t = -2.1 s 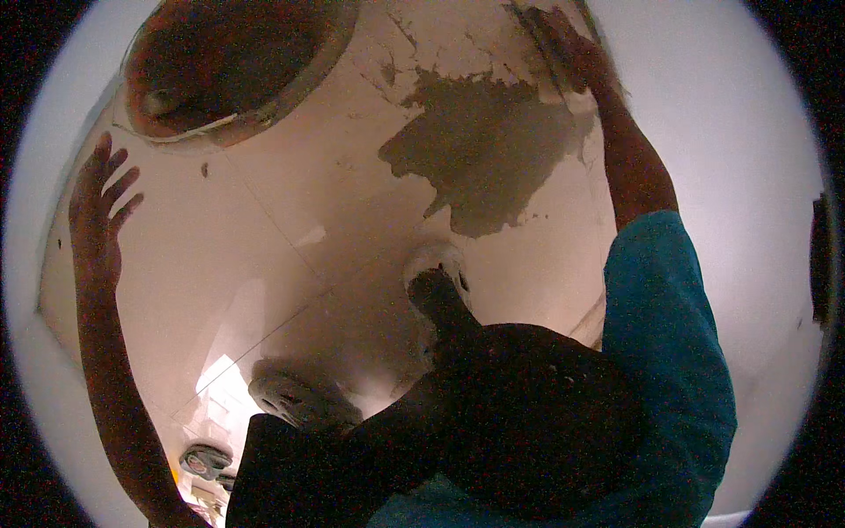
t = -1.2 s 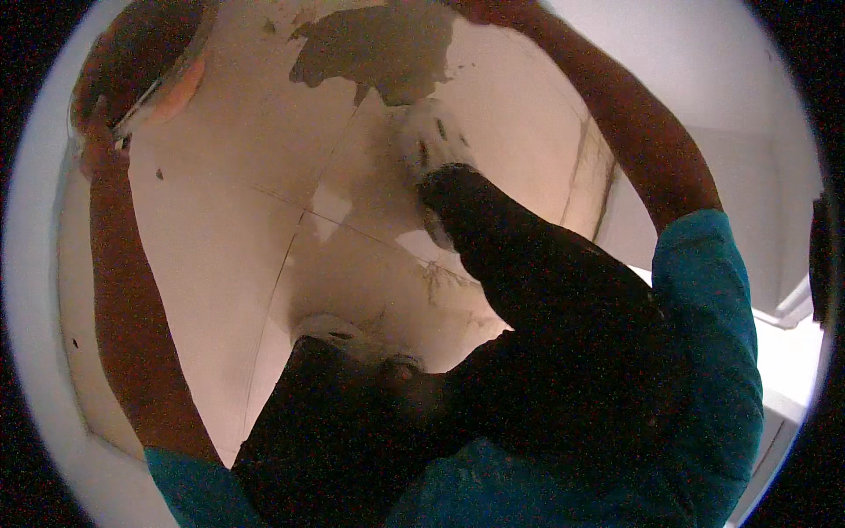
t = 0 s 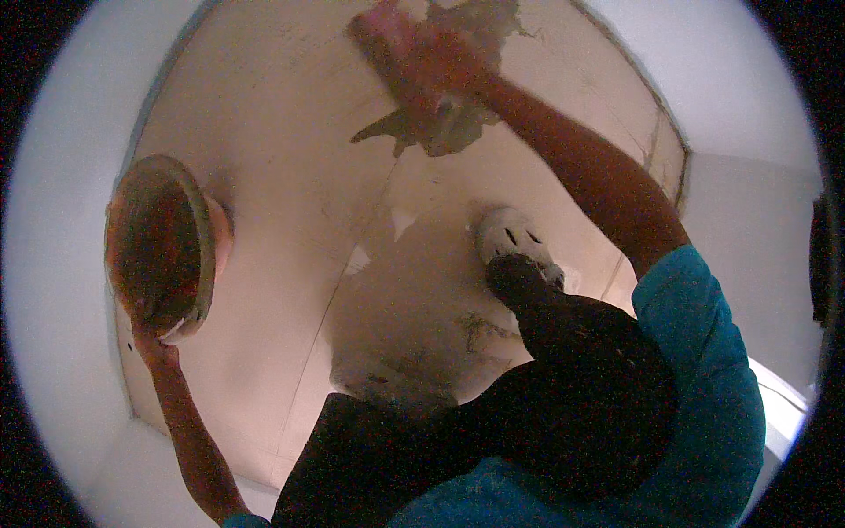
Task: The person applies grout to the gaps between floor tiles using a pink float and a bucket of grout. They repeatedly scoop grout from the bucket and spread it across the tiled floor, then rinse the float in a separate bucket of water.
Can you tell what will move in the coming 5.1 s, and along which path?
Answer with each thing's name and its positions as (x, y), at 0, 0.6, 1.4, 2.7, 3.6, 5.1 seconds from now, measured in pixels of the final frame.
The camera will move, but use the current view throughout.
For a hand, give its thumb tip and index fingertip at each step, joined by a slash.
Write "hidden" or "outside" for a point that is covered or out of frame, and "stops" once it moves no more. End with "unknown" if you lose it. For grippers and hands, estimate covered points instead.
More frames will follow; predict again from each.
orange grout-stained bucket: (165, 246) (170, 247) (159, 264) (166, 388) (197, 393) (204, 388)
pink grout float: (392, 53) (395, 103) (448, 188) (484, 122) (347, 122) outside
left hand: (137, 308)/(140, 293) (144, 315)/(146, 284) (137, 317)/(142, 302) (172, 452)/(175, 442) (213, 446)/(211, 436) (223, 454)/(228, 444)
right hand: (397, 97)/(393, 76) (402, 105)/(404, 88) (471, 219)/(450, 192) (546, 130)/(512, 118) (336, 161)/(333, 130) (344, 11)/outside

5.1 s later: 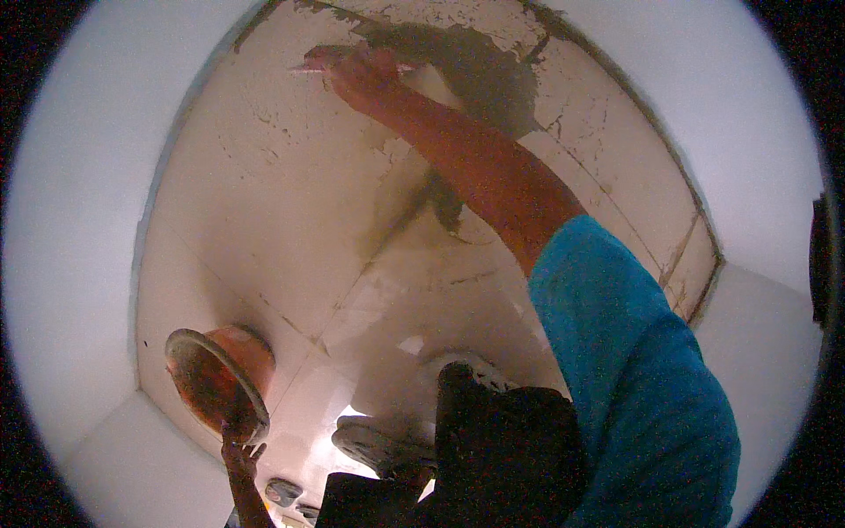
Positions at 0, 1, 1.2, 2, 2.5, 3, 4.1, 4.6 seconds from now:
orange grout-stained bucket: (220, 380) (213, 370) (211, 373) (215, 376) (216, 369) (222, 373) (223, 355) (215, 351)
pink grout float: (351, 61) (415, 20) (364, 47) (436, 58) (548, 62) (452, 123) (408, 136) (509, 217)
left hand: (226, 433)/(232, 426) (224, 426)/(225, 415) (214, 423)/(225, 416) (222, 429)/(226, 418) (220, 423)/(227, 411) (219, 411)/(230, 401) (229, 407)/(240, 397) (225, 432)/(230, 416)
right hand: (337, 81)/(323, 66) (393, 23)/(384, 9) (391, 35)/(380, 20) (439, 53)/(431, 32) (535, 46)/(535, 24) (447, 124)/(456, 106) (445, 132)/(432, 123) (550, 219)/(526, 219)

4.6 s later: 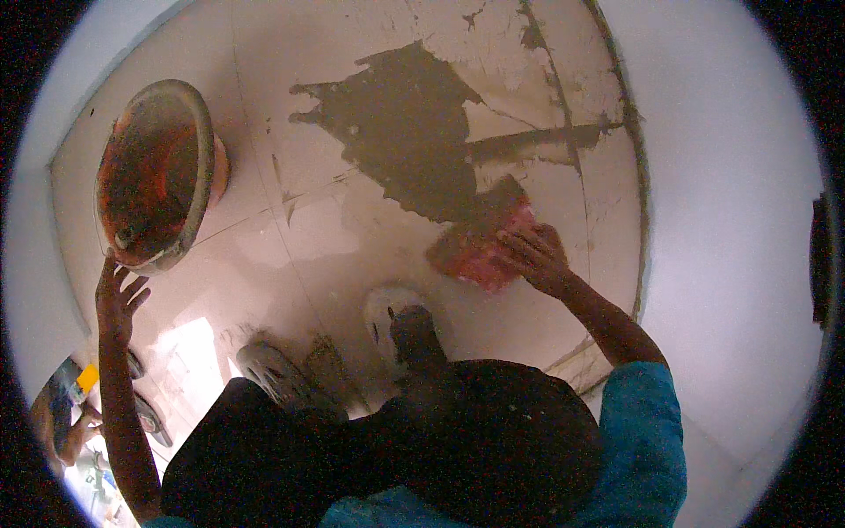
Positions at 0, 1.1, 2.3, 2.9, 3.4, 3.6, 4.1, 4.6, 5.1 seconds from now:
orange grout-stained bucket: (158, 176) (158, 176) (170, 197) (161, 184) (140, 174) (129, 183) stops
pink grout float: (486, 239) (416, 61) (428, 93) (362, 11) (363, 5) (374, 112) (307, 20) outside outside
left hand: (107, 267)/(119, 254) (107, 379)/(105, 347) (158, 284)/(165, 275) (154, 279)/(151, 267) (137, 271)/(138, 262) (132, 276)/(135, 268) stops
right hand: (515, 262)/(499, 250) (468, 64)/(451, 51) (464, 106)/(436, 93) (405, 11)/(368, 2) (411, 13)/(386, 3) (416, 116)/(379, 106) (346, 25)/(314, 21) outside outside

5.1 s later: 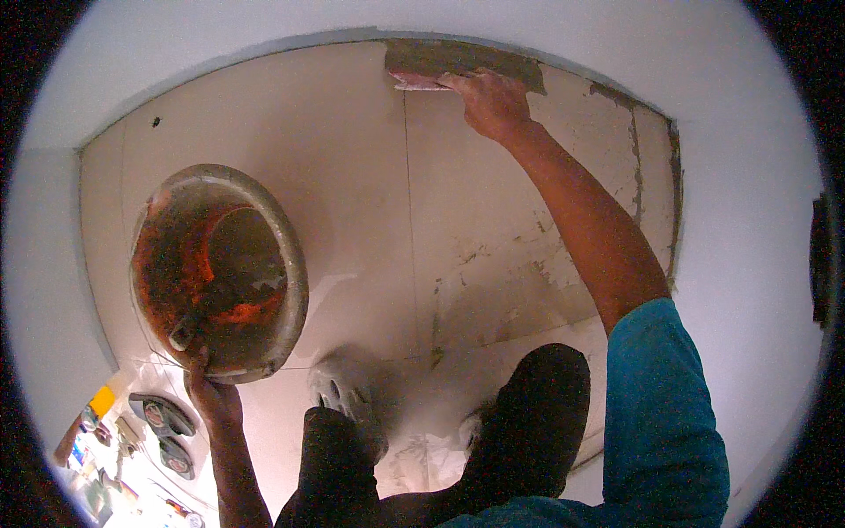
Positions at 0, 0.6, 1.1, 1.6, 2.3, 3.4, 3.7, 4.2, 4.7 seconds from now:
pink grout float: (442, 73) (413, 80) (499, 74) (594, 140) (585, 87) (601, 108) (556, 89) (439, 73) (448, 147)
left hand: (202, 354)/(198, 333) (199, 352)/(193, 333) (197, 353)/(195, 337) (200, 359)/(179, 341) (149, 386)/(172, 359) (153, 382)/(162, 357) (151, 375)/(170, 348) (167, 359)/(182, 331) (173, 365)/(188, 343)
right hand: (474, 98)/(446, 76) (413, 95)/(402, 74) (518, 101)/(507, 79) (613, 160)/(601, 139) (602, 105)/(593, 83) (596, 98)/(592, 75) (556, 79)/(551, 52) (441, 60)/(455, 53) (498, 157)/(462, 148)

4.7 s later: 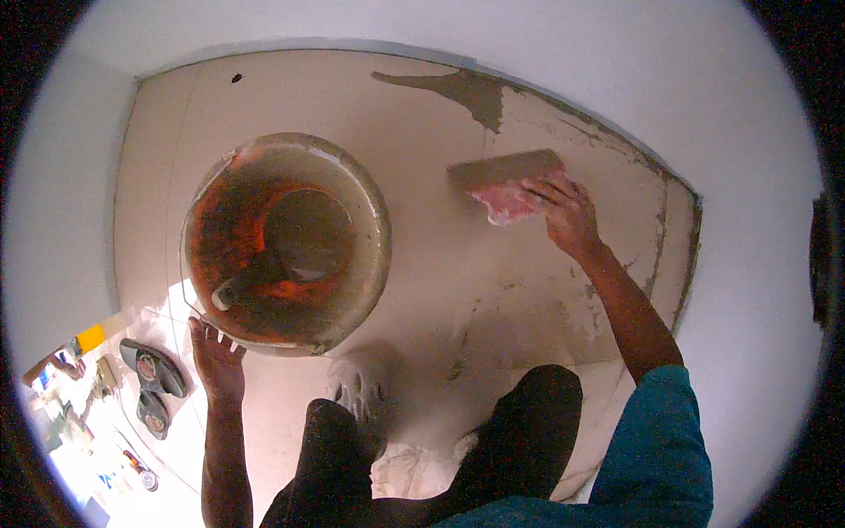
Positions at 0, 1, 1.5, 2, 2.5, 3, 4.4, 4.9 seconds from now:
pink grout float: (507, 183) (446, 60) (417, 143) (401, 59) (497, 174) (452, 71) (653, 177) (522, 102)
left hand: (188, 325)/(207, 306) (184, 323)/(212, 306) (181, 327)/(212, 311) (182, 322)/(214, 306) (181, 325)/(214, 307) (177, 323)/(209, 305) (164, 323)/(190, 306) (179, 317)/(200, 292)
right hand: (548, 203)/(521, 187) (479, 73)/(461, 56) (447, 162)/(420, 151) (415, 74)/(402, 60) (534, 195)/(507, 173) (478, 96)/(452, 75) (650, 179)/(654, 159) (528, 128)/(531, 119)

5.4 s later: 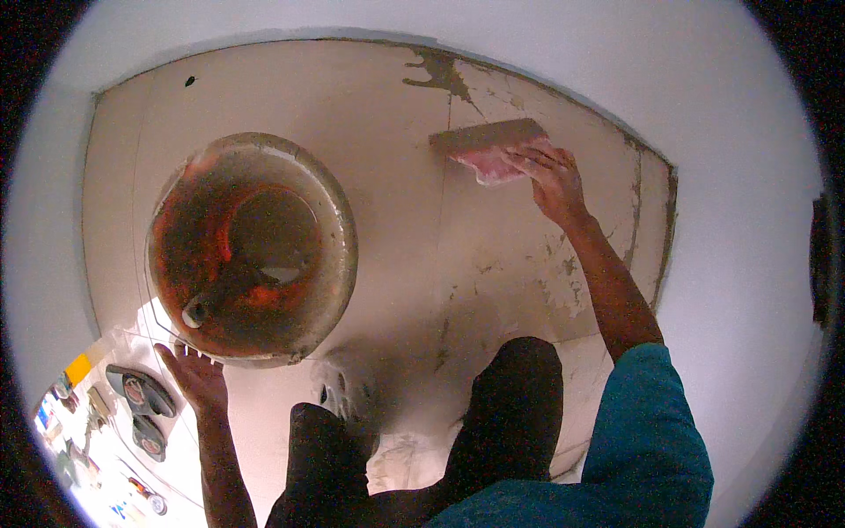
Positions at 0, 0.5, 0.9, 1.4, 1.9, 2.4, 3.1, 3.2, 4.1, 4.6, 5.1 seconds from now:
orange grout-stained bucket: (252, 249) (252, 249) (250, 257) (246, 301) (248, 483) (214, 465) (205, 419) (201, 414) (215, 447) (213, 450) (221, 455)
pink grout float: (491, 149) (403, 36) (386, 33) (492, 192) (368, 269) (366, 256) (372, 252) stops
small grout-covered trowel: (215, 296) (215, 296) (215, 296) (211, 341) (234, 483) (210, 471) (193, 446) (191, 436) (256, 410) (243, 409) (252, 400)
left hand: (154, 349)/(185, 322) (154, 341)/(182, 301) (179, 322)/(191, 297) (210, 334)/(196, 322) (219, 473)/(205, 458) (204, 463)/(193, 449) (203, 435)/(179, 414) (196, 433)/(172, 409) (196, 460)/(184, 425) (187, 457)/(180, 425) (183, 448)/(176, 422)
right hand: (529, 163)/(503, 147) (431, 41)/(422, 27) (405, 16)/(409, 4) (517, 199)/(524, 173) (400, 235)/(400, 188) (395, 242)/(398, 213) (211, 425)/(187, 417) (207, 418)/(189, 409) (255, 400)/(266, 391) (243, 396)/(255, 387) (250, 385)/(263, 379)

